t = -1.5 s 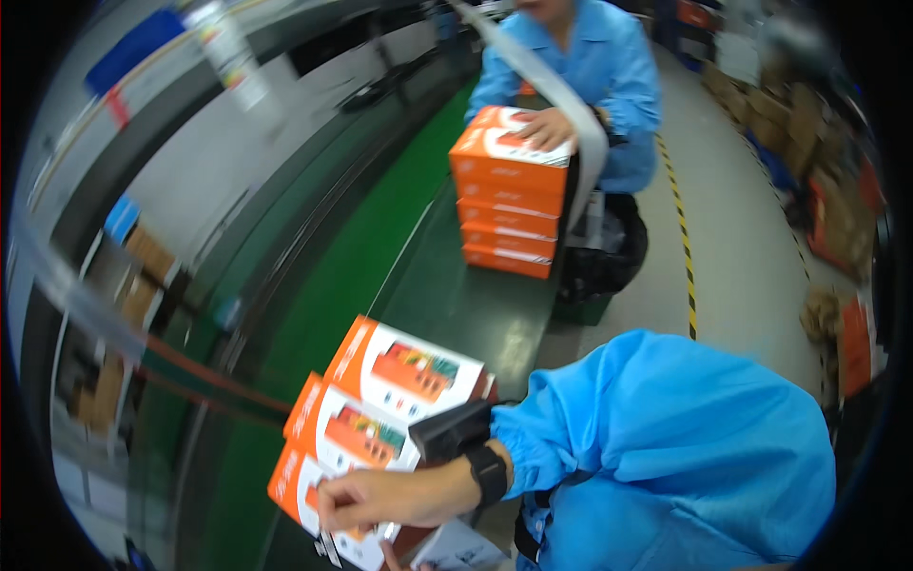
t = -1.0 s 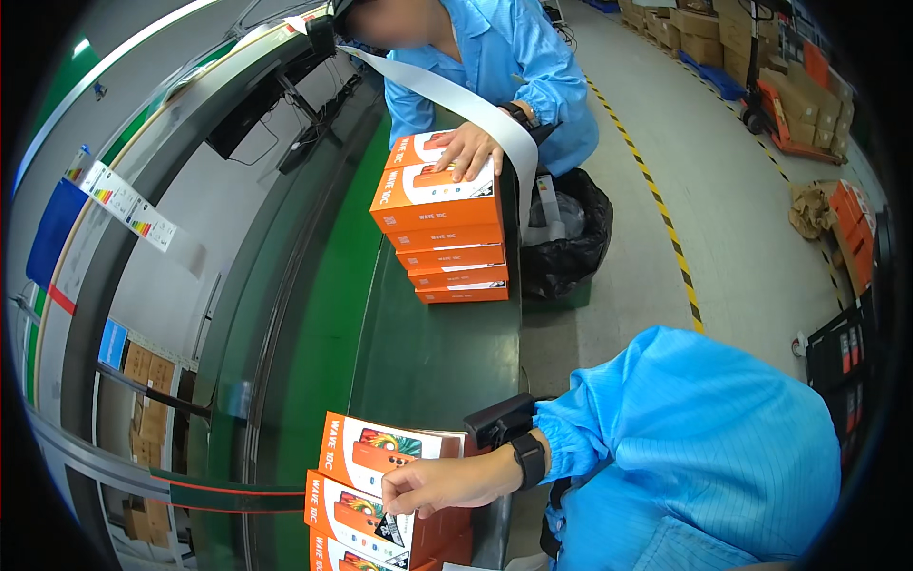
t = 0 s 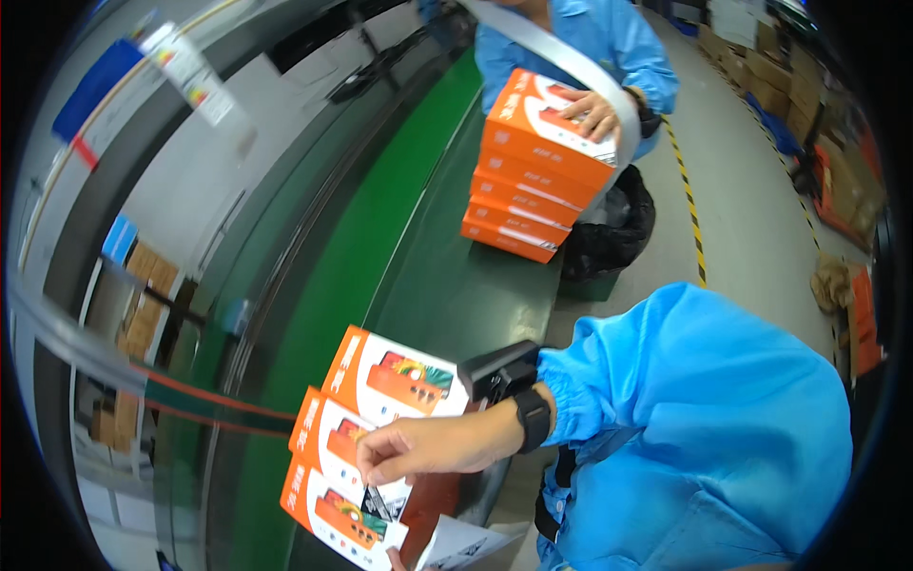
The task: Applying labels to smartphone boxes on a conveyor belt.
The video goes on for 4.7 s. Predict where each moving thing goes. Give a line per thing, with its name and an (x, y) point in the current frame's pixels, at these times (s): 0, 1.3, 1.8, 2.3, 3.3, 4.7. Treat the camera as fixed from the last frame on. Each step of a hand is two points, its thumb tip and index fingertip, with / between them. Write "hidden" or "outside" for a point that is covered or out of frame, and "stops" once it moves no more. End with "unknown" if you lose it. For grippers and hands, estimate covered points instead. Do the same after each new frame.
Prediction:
white backing sheet of triangular labels: (468, 544) (457, 514) (458, 514) (458, 513) (457, 530) (539, 325)
row of three orange phone boxes: (351, 443) (351, 443) (351, 443) (351, 443) (351, 443) (508, 235)
black triangular label: (377, 504) (466, 507) (469, 506) (470, 507) (499, 330) (499, 330)
left hand: (420, 564)/(392, 553) (457, 526)/(457, 539) unknown
right hand: (367, 480)/(376, 478) (367, 552)/(366, 552) (364, 550)/(365, 550) (365, 552)/(363, 552) (352, 537)/(326, 516) (555, 198)/(541, 188)

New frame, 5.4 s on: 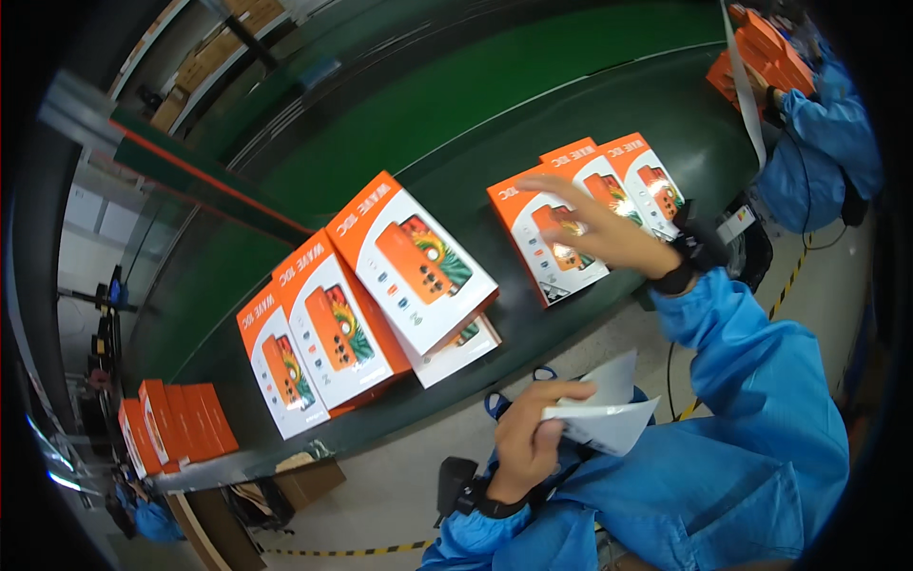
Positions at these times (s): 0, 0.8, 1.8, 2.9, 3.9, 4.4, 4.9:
white backing sheet of triangular labels: (606, 411) (379, 460) (383, 481) (372, 450) (371, 452) (311, 460) (334, 475)
left hand: (553, 410)/(567, 390) (344, 460)/(361, 455) (352, 474)/(374, 474) (359, 441)/(361, 449) (361, 444)/(360, 450) (293, 467)/(309, 464) (329, 484)/(293, 459)
right hand: (546, 234)/(525, 180) (410, 470)/(381, 439) (373, 479)/(351, 479) (286, 420)/(287, 414) (290, 413)/(274, 388) (315, 476)/(288, 448) (346, 487)/(331, 459)

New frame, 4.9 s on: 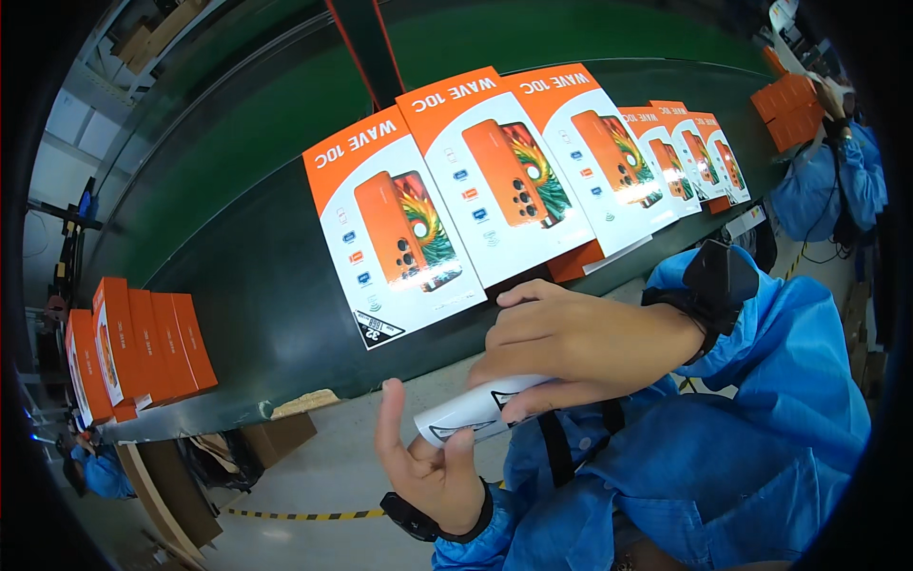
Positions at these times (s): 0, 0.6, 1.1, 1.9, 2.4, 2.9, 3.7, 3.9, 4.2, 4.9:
white backing sheet of triangular labels: (478, 407) (495, 397) (528, 381) (606, 307) (602, 307) (594, 312) (610, 359) (625, 369) (641, 359) (600, 334)
black triangular label: hidden hidden (569, 345) (493, 271) (494, 272) (482, 269) (499, 262) stops
left hand: (461, 426)/(376, 392) (464, 400)/(452, 399) (480, 381)/(481, 394) (586, 325)/(559, 336) (585, 326)/(559, 336) (581, 326)/(556, 333) (572, 369)/(555, 379) (593, 363)/(580, 370) (598, 350)/(593, 355) (673, 287)/(656, 302)
right hand: (515, 421)/(482, 378) (533, 396)/(526, 372) (579, 354)/(572, 347) (483, 265)/(484, 254) (483, 266)/(485, 255) (487, 256)/(472, 214) (623, 341)/(611, 315) (624, 351)/(610, 325) (639, 341)/(635, 330) (626, 227)/(625, 221)

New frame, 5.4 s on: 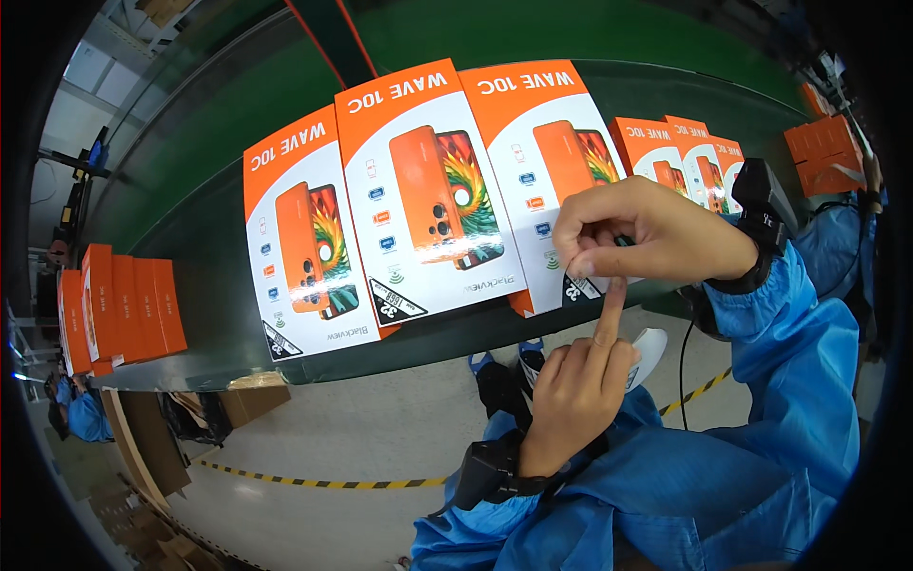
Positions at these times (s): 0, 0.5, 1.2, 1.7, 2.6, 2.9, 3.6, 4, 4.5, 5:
white backing sheet of triangular labels: (539, 374) (640, 354) (639, 353) stops
black triangular label: (578, 288) (557, 294) (542, 301) (538, 304) (541, 303) (545, 302) (539, 307) (541, 305) (540, 307) (542, 299)
right hand: (578, 270)/(586, 264) (556, 279)/(562, 270) (543, 286)/(546, 274) (543, 289)/(543, 275) (542, 298)/(548, 277) (547, 300)/(552, 280) (542, 302)/(549, 284) (543, 300)/(551, 282) (556, 300)/(542, 283) (548, 305)/(548, 284)

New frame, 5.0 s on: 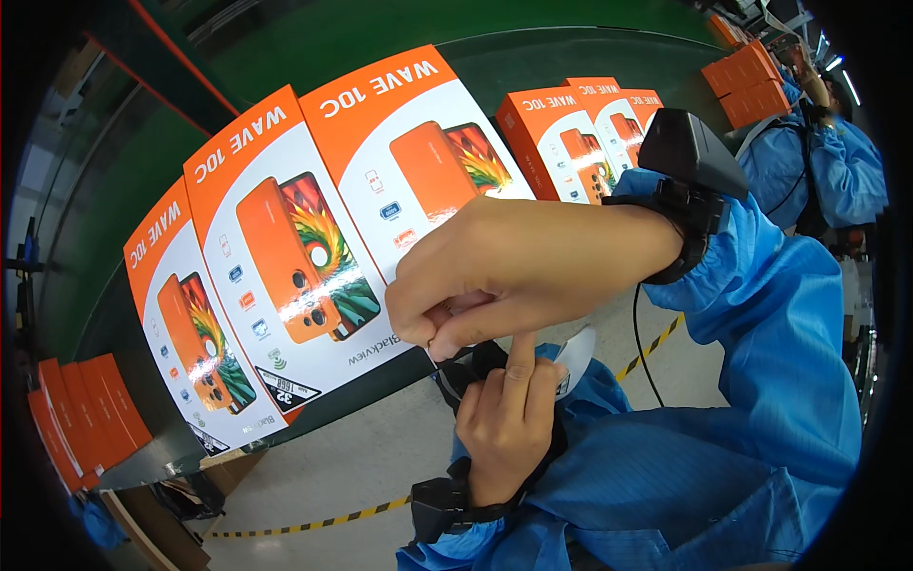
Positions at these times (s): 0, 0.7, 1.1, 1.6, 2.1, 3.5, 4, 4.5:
white backing sheet of triangular labels: (573, 360) (573, 363) (575, 365) (203, 391) (586, 452) (474, 484) (337, 504) (318, 521)
row of three orange phone boxes: (290, 251) (290, 251) (290, 251) (304, 241) (704, 181) (660, 133) stops
black triangular label: (285, 393) (285, 393) (285, 393) (293, 379) (678, 309) hidden hidden hidden
black triangular label: (442, 350) (446, 352) (445, 336) (434, 321) (733, 272) (637, 220) (637, 220) hidden
left hand: (555, 361)/(535, 375) (555, 361)/(537, 370) (552, 369)/(533, 385) (148, 369)/(163, 337) (556, 326)/(521, 285) (315, 468)/(363, 471) (249, 499)/(282, 494) (261, 510)/(275, 493)
right hand: (448, 360)/(443, 333) (448, 354)/(439, 336) (420, 273)/(407, 217) (486, 188)/(480, 119) (746, 197)/(725, 141) (541, 495)/(470, 388) (397, 515)/(300, 448) (317, 501)/(294, 457)

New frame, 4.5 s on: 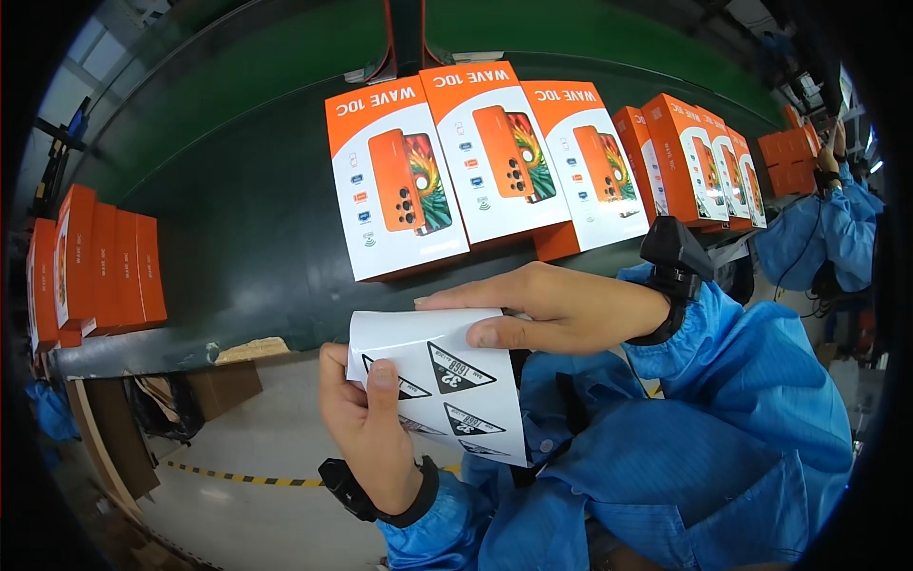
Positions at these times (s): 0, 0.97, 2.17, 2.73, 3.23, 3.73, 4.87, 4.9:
white backing sheet of triangular labels: (439, 383) (404, 384) (384, 361) (379, 365) (378, 368) (389, 357) stops
left hand: (371, 358)/(378, 353) (356, 363)/(361, 372) (335, 348)/(341, 362) (330, 348)/(335, 359) (327, 349)/(332, 360) (330, 368)/(335, 368) (357, 378)/(354, 376) (357, 379)/(352, 374)
right hand: (473, 338)/(433, 305) (449, 348)/(411, 304) (454, 345)/(422, 317) (431, 400)/(377, 304) (424, 400)/(371, 307) (428, 391)/(385, 310) (415, 362)/(410, 343) (416, 360)/(411, 344)

